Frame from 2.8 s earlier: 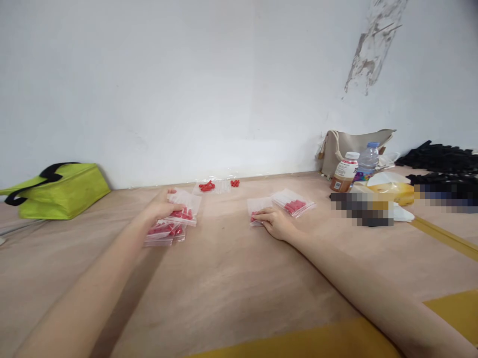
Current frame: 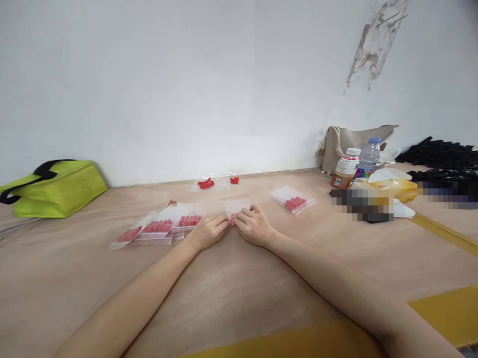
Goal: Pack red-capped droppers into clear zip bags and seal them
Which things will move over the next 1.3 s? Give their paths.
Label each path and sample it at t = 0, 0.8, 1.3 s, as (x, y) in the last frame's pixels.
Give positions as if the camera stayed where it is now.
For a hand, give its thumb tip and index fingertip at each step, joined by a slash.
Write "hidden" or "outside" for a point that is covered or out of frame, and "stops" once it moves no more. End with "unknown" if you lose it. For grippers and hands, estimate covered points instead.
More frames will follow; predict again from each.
right hand: (237, 221)/(238, 225) (257, 222)/(256, 220) (253, 220)/(255, 224)

